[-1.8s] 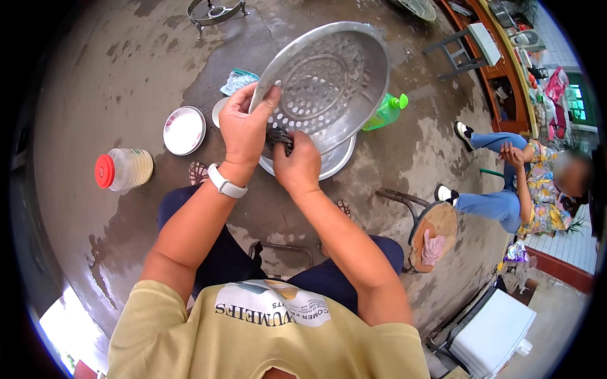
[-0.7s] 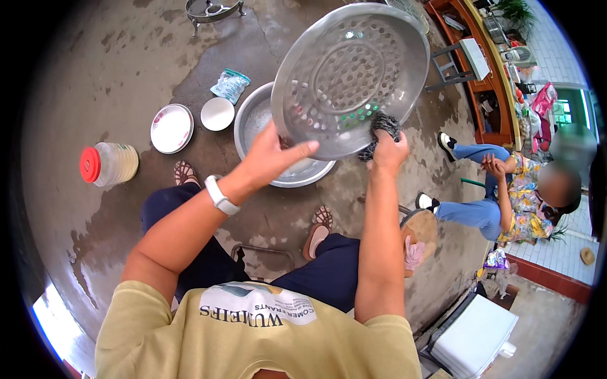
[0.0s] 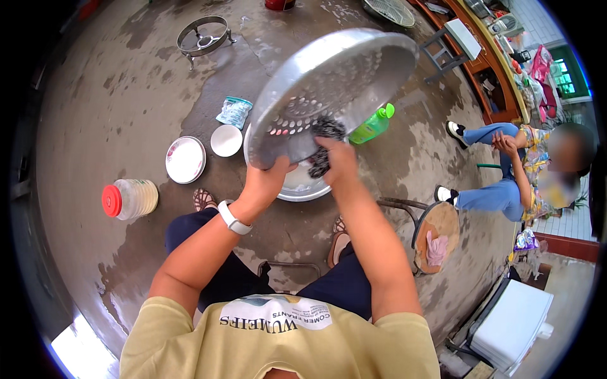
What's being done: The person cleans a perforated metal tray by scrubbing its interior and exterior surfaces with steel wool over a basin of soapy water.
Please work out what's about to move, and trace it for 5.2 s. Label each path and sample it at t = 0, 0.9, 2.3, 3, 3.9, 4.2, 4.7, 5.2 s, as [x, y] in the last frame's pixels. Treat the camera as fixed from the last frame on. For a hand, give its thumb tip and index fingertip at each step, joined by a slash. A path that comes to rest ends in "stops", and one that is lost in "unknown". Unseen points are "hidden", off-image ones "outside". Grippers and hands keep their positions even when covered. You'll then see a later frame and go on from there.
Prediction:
perforated metal tray: [328, 95] [340, 107] [320, 103] [333, 105] [323, 100] [306, 89] [308, 83] [311, 92]
steel wool scrubber: [325, 140] [309, 156] [306, 161] [392, 117] [354, 135] [296, 151] [317, 140] [302, 154]
left hand: [287, 157]/[284, 131] [289, 159]/[288, 135] [280, 154]/[278, 132] [291, 150]/[284, 127] [289, 161]/[284, 133] [280, 153]/[277, 128] [274, 152]/[268, 125] [273, 156]/[270, 130]
right hand: [317, 137]/[316, 134] [307, 148]/[305, 143] [299, 155]/[295, 150] [389, 116]/[394, 104] [364, 142]/[361, 124] [303, 164]/[306, 147] [327, 149]/[325, 130] [315, 158]/[311, 145]

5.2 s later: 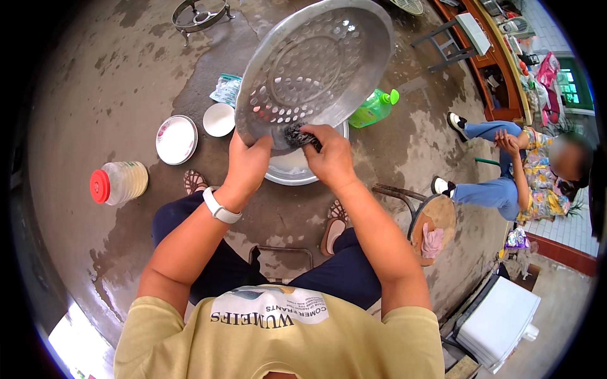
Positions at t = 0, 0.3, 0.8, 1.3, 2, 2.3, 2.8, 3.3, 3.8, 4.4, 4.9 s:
perforated metal tray: [313, 72] [329, 79] [325, 76] [319, 75] [316, 81] [319, 89] [322, 85] [325, 85] [314, 75] [336, 131] [308, 111]
steel wool scrubber: [300, 137] [352, 109] [355, 107] [316, 132] [307, 141] [342, 128] [332, 136] [367, 111] [293, 147] [385, 106] [315, 165]
left hand: [268, 139]/[266, 111] [276, 140]/[274, 110] [276, 136]/[275, 109] [273, 133]/[269, 107] [277, 138]/[273, 112] [279, 140]/[273, 113] [281, 138]/[280, 110] [283, 139]/[282, 112] [274, 135]/[271, 109] [282, 157]/[288, 135] [278, 139]/[278, 123]
right hand: [313, 142]/[309, 128] [358, 123]/[355, 107] [363, 120]/[360, 104] [317, 141]/[318, 122] [320, 143]/[323, 126] [335, 138]/[336, 123] [347, 138]/[349, 124] [368, 121]/[370, 105] [296, 149]/[299, 132] [392, 118]/[390, 104] [323, 166]/[324, 153]

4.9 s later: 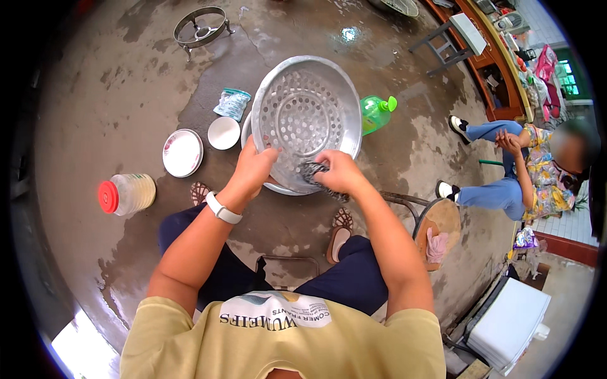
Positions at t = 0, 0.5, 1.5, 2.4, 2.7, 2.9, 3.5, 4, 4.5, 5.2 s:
perforated metal tray: [306, 121] [336, 158] [317, 125] [313, 127] [314, 129] [338, 153] [311, 128] [326, 147] [321, 124] [294, 142]
steel wool scrubber: [316, 173] [326, 108] [301, 120] [340, 113] [283, 134] [297, 117] [343, 126] [284, 143] [374, 122] [338, 140]
left hand: [278, 149]/[277, 133] [289, 179]/[296, 169] [277, 162]/[282, 141] [272, 161]/[276, 145] [272, 164]/[277, 152] [282, 173]/[289, 162] [278, 168]/[282, 149] [284, 177]/[290, 169] [285, 166]/[288, 151] [278, 164]/[275, 158]
right hand: [323, 175]/[324, 162] [322, 121]/[326, 105] [317, 126]/[331, 110] [329, 129]/[341, 111] [289, 144]/[295, 127] [302, 133]/[300, 116] [347, 135]/[351, 131] [293, 150]/[287, 132] [390, 121]/[381, 103] [338, 136]/[338, 125]

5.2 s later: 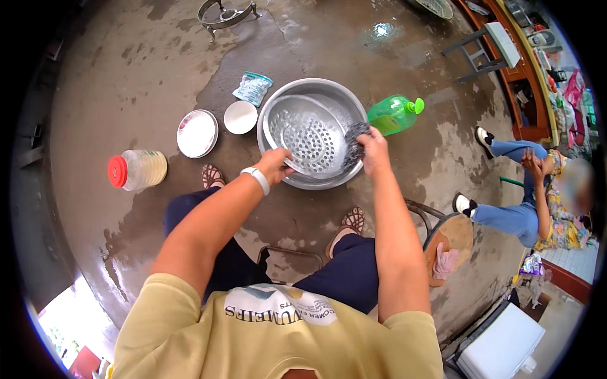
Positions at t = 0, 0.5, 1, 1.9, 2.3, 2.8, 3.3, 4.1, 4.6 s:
steel wool scrubber: [356, 140] [325, 134] [321, 147] [286, 136] [331, 125] [289, 146] [330, 147] [284, 118] [323, 102]
left hand: [291, 158]/[289, 152] [293, 163]/[290, 164] [277, 165]/[275, 161] [280, 138]/[276, 130] [283, 138]/[277, 138] [280, 140]/[276, 138] [282, 144]/[279, 141] [284, 134]/[286, 126] [280, 126]/[285, 116]
right hand: [356, 136]/[357, 125] [328, 147]/[329, 130] [323, 157]/[328, 143] [290, 142]/[288, 130] [332, 132]/[337, 123] [291, 154]/[291, 142] [337, 149]/[341, 141] [294, 126]/[289, 114] [329, 111]/[326, 101]

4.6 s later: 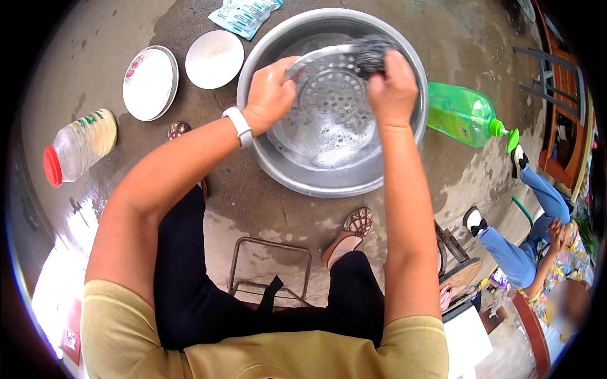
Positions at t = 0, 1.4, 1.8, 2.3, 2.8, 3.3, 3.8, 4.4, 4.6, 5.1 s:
perforated metal tray: [332, 106] [324, 103] [322, 101] [319, 94] [307, 111] [304, 106] [310, 106] stops
steel wool scrubber: [371, 55] [387, 74] [359, 131] [301, 144] [356, 119] [277, 154] [321, 147] [315, 137] [306, 141] [330, 86]
left hand: [287, 79]/[299, 61] [304, 70]/[304, 59] [291, 67]/[290, 59] [281, 71]/[276, 62] [275, 90]/[275, 78] [267, 82]/[268, 72] [277, 82]/[274, 70] [279, 86]/[275, 70] [279, 87]/[276, 71] [282, 81]/[279, 76]
right hand: [376, 73]/[378, 55] [386, 85]/[399, 68] [349, 131]/[350, 136] [304, 148]/[301, 151] [365, 138]/[365, 119] [276, 163]/[281, 159] [319, 157]/[326, 153] [311, 146]/[317, 141] [307, 146]/[314, 142] [318, 80]/[328, 80]

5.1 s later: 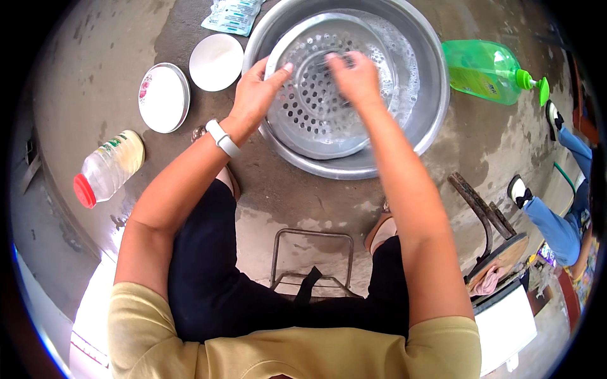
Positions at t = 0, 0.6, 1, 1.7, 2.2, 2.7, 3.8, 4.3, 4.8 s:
perforated metal tray: [328, 85] [344, 90] [342, 92] [338, 110] [348, 114] [350, 111] [347, 101] [349, 103] [343, 86]
steel wool scrubber: [343, 63] [333, 105] [323, 88] [333, 97] [324, 64] [304, 84] [328, 150] [309, 67] [310, 123]
left hand: [290, 66]/[287, 63] [296, 62]/[304, 69] [292, 65]/[306, 74] [286, 71]/[307, 85] [295, 90]/[303, 92] [285, 78]/[305, 92] [282, 70]/[299, 75] [280, 70]/[296, 79] [273, 65]/[306, 67]
right hand: [328, 58]/[341, 58] [332, 116]/[332, 103] [320, 87]/[336, 77] [326, 100]/[340, 92] [324, 70]/[334, 62] [305, 85]/[310, 74] [335, 148]/[325, 143] [304, 77]/[309, 70] [298, 124]/[297, 110]

